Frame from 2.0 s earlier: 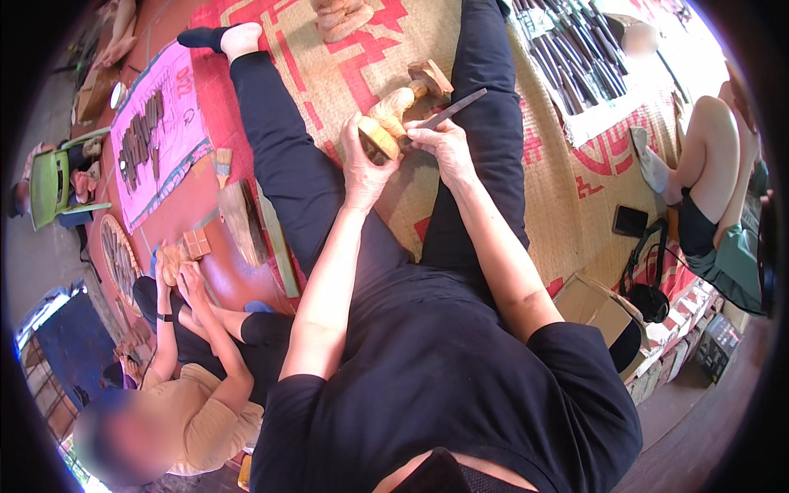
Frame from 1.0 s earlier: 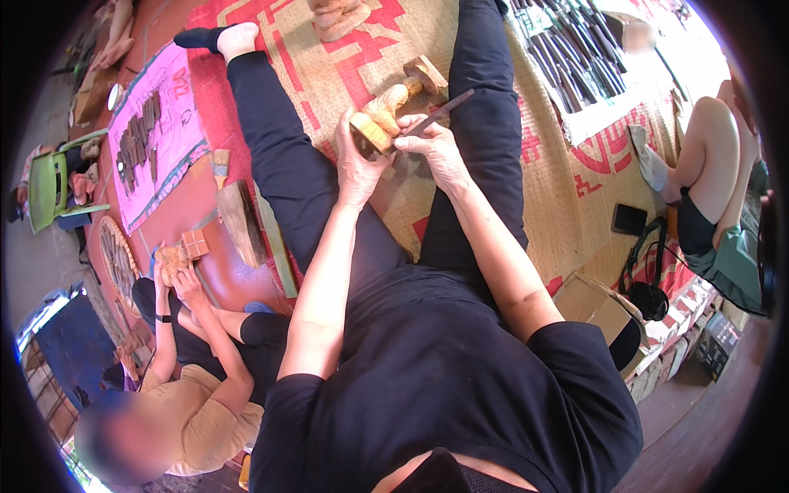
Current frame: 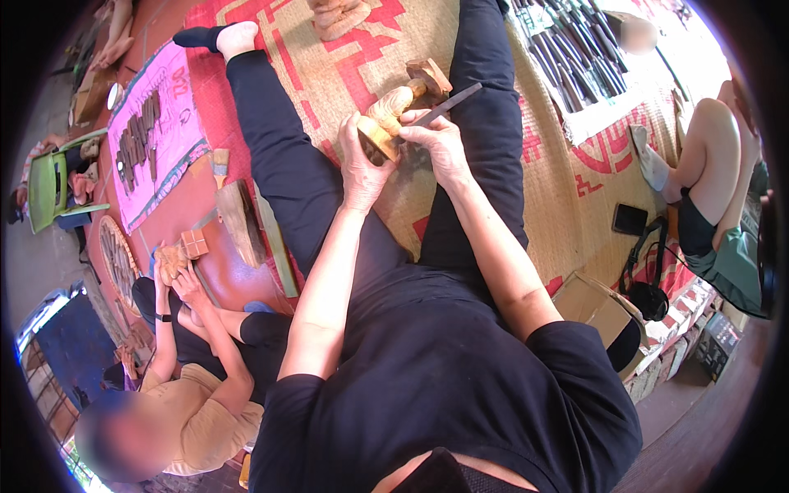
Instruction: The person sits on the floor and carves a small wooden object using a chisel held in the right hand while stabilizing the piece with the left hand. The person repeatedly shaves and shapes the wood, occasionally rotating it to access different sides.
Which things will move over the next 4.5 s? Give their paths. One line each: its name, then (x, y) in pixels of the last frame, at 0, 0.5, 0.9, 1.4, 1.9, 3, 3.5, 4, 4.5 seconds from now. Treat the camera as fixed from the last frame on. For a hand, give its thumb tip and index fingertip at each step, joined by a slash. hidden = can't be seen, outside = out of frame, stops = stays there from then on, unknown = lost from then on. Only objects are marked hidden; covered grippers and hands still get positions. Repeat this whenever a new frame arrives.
carved wooden figurine with round base: (396, 105) (398, 106) (398, 108) (409, 115) (416, 118) (392, 106) stops
dark metal chisel: (439, 110) (431, 109) (430, 109) (441, 109) (457, 116) (434, 99) (425, 98) (424, 93) (409, 99)
left hand: (397, 155)/(356, 113) (397, 155)/(360, 116) (398, 157)/(362, 118) (418, 175)/(369, 122) (425, 176)/(375, 121) (404, 158)/(352, 121) stops
right hand: (403, 131)/(405, 120) (397, 134)/(401, 129) (398, 133)/(402, 128) (410, 137)/(415, 131) (420, 139)/(428, 133) (400, 121)/(407, 122) (392, 123)/(396, 123) (395, 117)/(400, 117) (385, 127)/(390, 126)

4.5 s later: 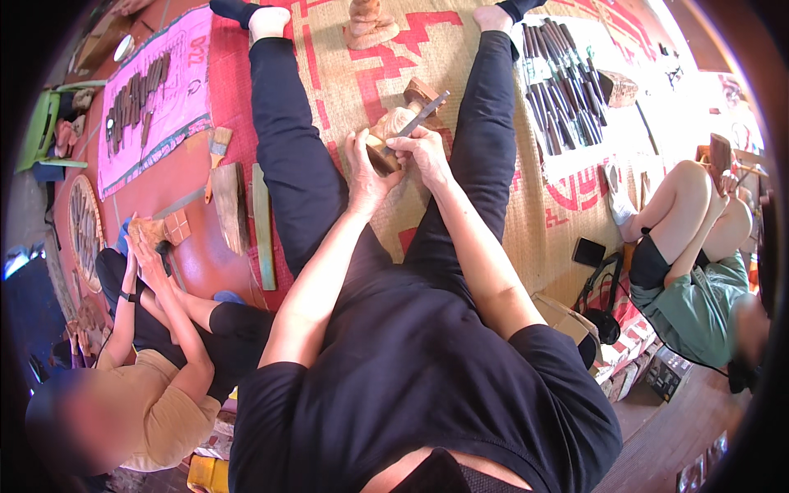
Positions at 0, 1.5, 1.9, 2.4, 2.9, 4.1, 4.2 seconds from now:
right hand: (391, 141)/(395, 140) (396, 134)/(398, 115) stops

